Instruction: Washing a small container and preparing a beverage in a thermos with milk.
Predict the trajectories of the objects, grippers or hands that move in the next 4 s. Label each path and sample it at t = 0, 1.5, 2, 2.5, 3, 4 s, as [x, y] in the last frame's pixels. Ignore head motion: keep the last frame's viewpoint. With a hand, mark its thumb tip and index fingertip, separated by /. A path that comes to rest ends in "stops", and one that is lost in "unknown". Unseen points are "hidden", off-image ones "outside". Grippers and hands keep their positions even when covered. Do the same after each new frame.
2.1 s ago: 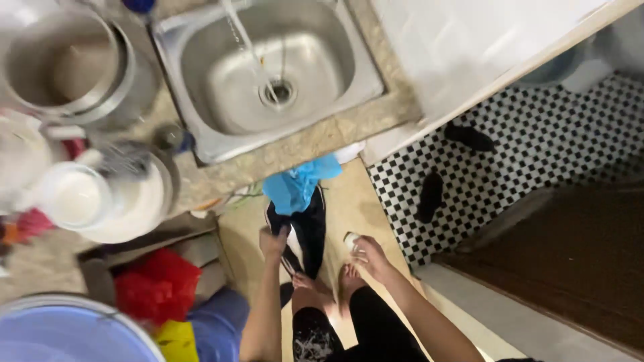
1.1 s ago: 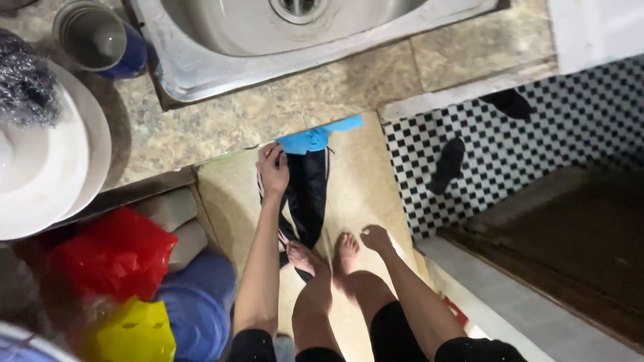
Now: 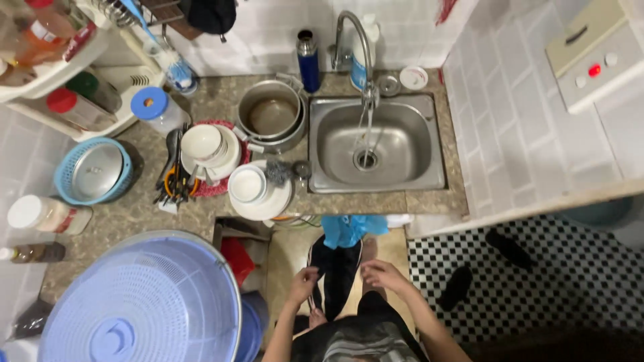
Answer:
blue steel thermos: [308, 62] [289, 133] [284, 141] [295, 155] [300, 166] [315, 174]
left hand: [318, 271]/[318, 265] [296, 141]/[271, 109] [282, 168]/[247, 128] [293, 185]/[258, 141] [311, 186]/[262, 134] [321, 183]/[292, 133]
right hand: [367, 271]/[361, 265] [352, 206]/[348, 200] [332, 206]/[326, 198] [330, 214]/[326, 195] [333, 216]/[328, 200] [328, 228]/[327, 214]

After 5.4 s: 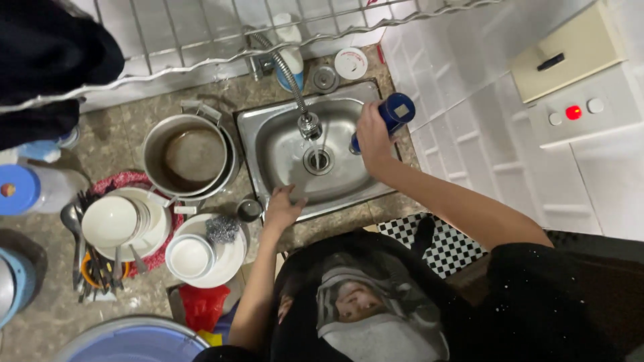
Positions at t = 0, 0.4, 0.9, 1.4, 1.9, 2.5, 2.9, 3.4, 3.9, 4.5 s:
blue steel thermos: [383, 121] [346, 160] [313, 160] [315, 160] stops
left hand: [307, 200]/[294, 184] [326, 168]/[311, 152] [328, 160]/[306, 145] [327, 160]/[308, 150] [333, 165]/[304, 148] [328, 168]/[307, 157] stops
right hand: [399, 134]/[382, 120] [341, 181]/[345, 151] [314, 178]/[305, 164] [324, 182]/[316, 174] [321, 174]/[317, 149] [324, 177]/[317, 151] [321, 174]/[316, 149] stops

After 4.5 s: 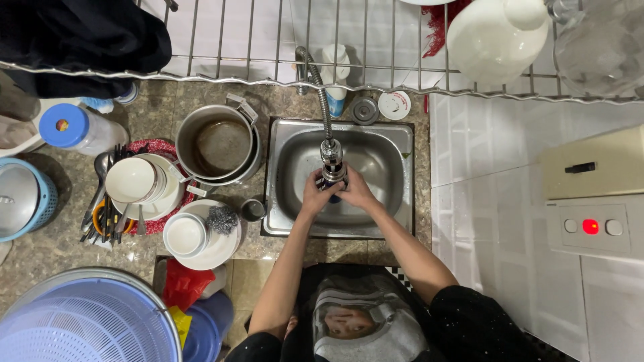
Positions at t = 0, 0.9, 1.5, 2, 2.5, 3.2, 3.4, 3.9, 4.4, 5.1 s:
blue steel thermos: [333, 178] [333, 177] [332, 176] [332, 177] [332, 177] [332, 176] [332, 176] [331, 176] [330, 174] [271, 183]
left hand: [342, 184]/[324, 169] [341, 183]/[324, 170] [341, 183]/[323, 169] [341, 183]/[322, 168] [342, 183]/[322, 168] [343, 183]/[322, 167] [342, 183]/[324, 167] [344, 184]/[321, 164] [340, 182]/[320, 161] [291, 181]/[260, 165]
right hand: [331, 188]/[333, 165] [331, 189]/[333, 162] [332, 188]/[331, 164] [333, 188]/[331, 164] [334, 188]/[332, 163] [333, 187]/[333, 163] [333, 188]/[332, 162] [334, 188]/[333, 163] [333, 187]/[333, 162] [312, 76]/[315, 82]

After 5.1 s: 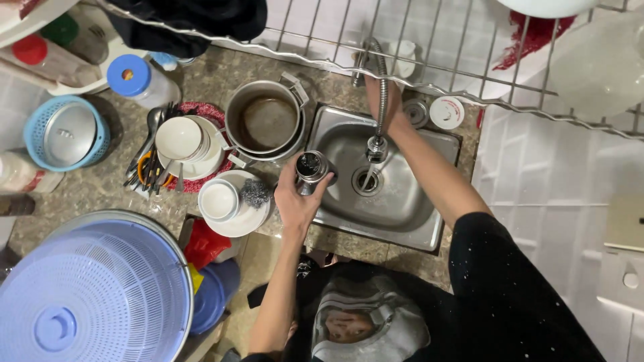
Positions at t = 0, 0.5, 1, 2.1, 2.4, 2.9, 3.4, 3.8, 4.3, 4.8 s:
blue steel thermos: [310, 172] [305, 178] [316, 187] [328, 213] [338, 221] [335, 229] stops
white bottle with blue label: [402, 62] [402, 62] [402, 62] [444, 175] [467, 205] [446, 236] [436, 241] [431, 241] [442, 231] [474, 220]
left hand: [330, 174]/[304, 152] [326, 180]/[298, 157] [335, 192]/[309, 166] [344, 224]/[327, 192] [351, 236]/[338, 201] [351, 246]/[337, 209] stops
right hand: [368, 74]/[368, 81] [366, 67]/[367, 58] [387, 91]/[376, 90] [451, 183]/[467, 165] [445, 213]/[517, 204] [405, 227]/[507, 229] [400, 229]/[499, 234] [396, 227]/[483, 231] [404, 223]/[495, 224] [460, 224]/[519, 215]

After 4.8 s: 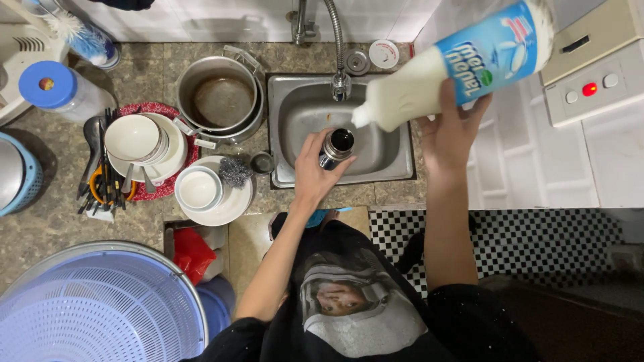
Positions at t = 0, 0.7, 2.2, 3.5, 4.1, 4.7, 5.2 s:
blue steel thermos: [336, 149] [333, 144] [265, 190] [254, 200] [252, 195] [255, 194] [259, 192]
blue thermos cup lid: [262, 163] [262, 163] [262, 163] [252, 187] [254, 183] [259, 182] [260, 180]
white bottle with blue label: [458, 70] [392, 90] [334, 20] stops
left hand: [353, 158]/[332, 129] [348, 153]/[325, 123] [286, 191]/[247, 178] [269, 200]/[246, 176] [267, 196]/[243, 172] [273, 198]/[247, 172] [275, 195]/[253, 172]
right hand: [445, 87]/[483, 76] [404, 92]/[380, 96] [380, 79]/[378, 78] [263, 208]/[236, 182] [266, 207]/[257, 161] [269, 206]/[266, 167] [258, 207]/[264, 158]

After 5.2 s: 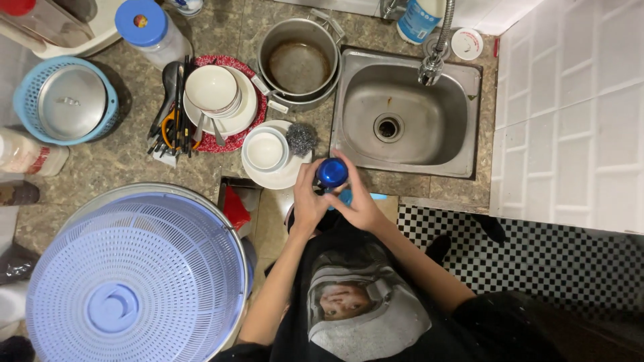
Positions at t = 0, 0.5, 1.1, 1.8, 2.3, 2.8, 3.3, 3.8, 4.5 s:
blue steel thermos: [327, 182] [325, 188] [329, 193] [355, 202] [448, 153] [466, 123] [542, 86] [493, 89] [468, 111]
blue thermos cup lid: [333, 171] [331, 180] [328, 184] [360, 168] [461, 135] [476, 93] [596, 75] [544, 54] [498, 71]
left hand: [342, 187]/[325, 161] [342, 190]/[329, 166] [341, 187]/[323, 166] [380, 192]/[365, 157] [461, 164]/[450, 122] [502, 121]/[464, 85] [392, 121]/[369, 100] [321, 172]/[326, 167] [331, 149]/[348, 140]
right hand: [325, 197]/[343, 150] [347, 183]/[314, 165] [320, 196]/[324, 176] [370, 198]/[372, 155] [441, 139]/[448, 124] [523, 129]/[509, 57] [497, 84]/[526, 68] [475, 85]/[497, 77] [455, 106]/[457, 105]

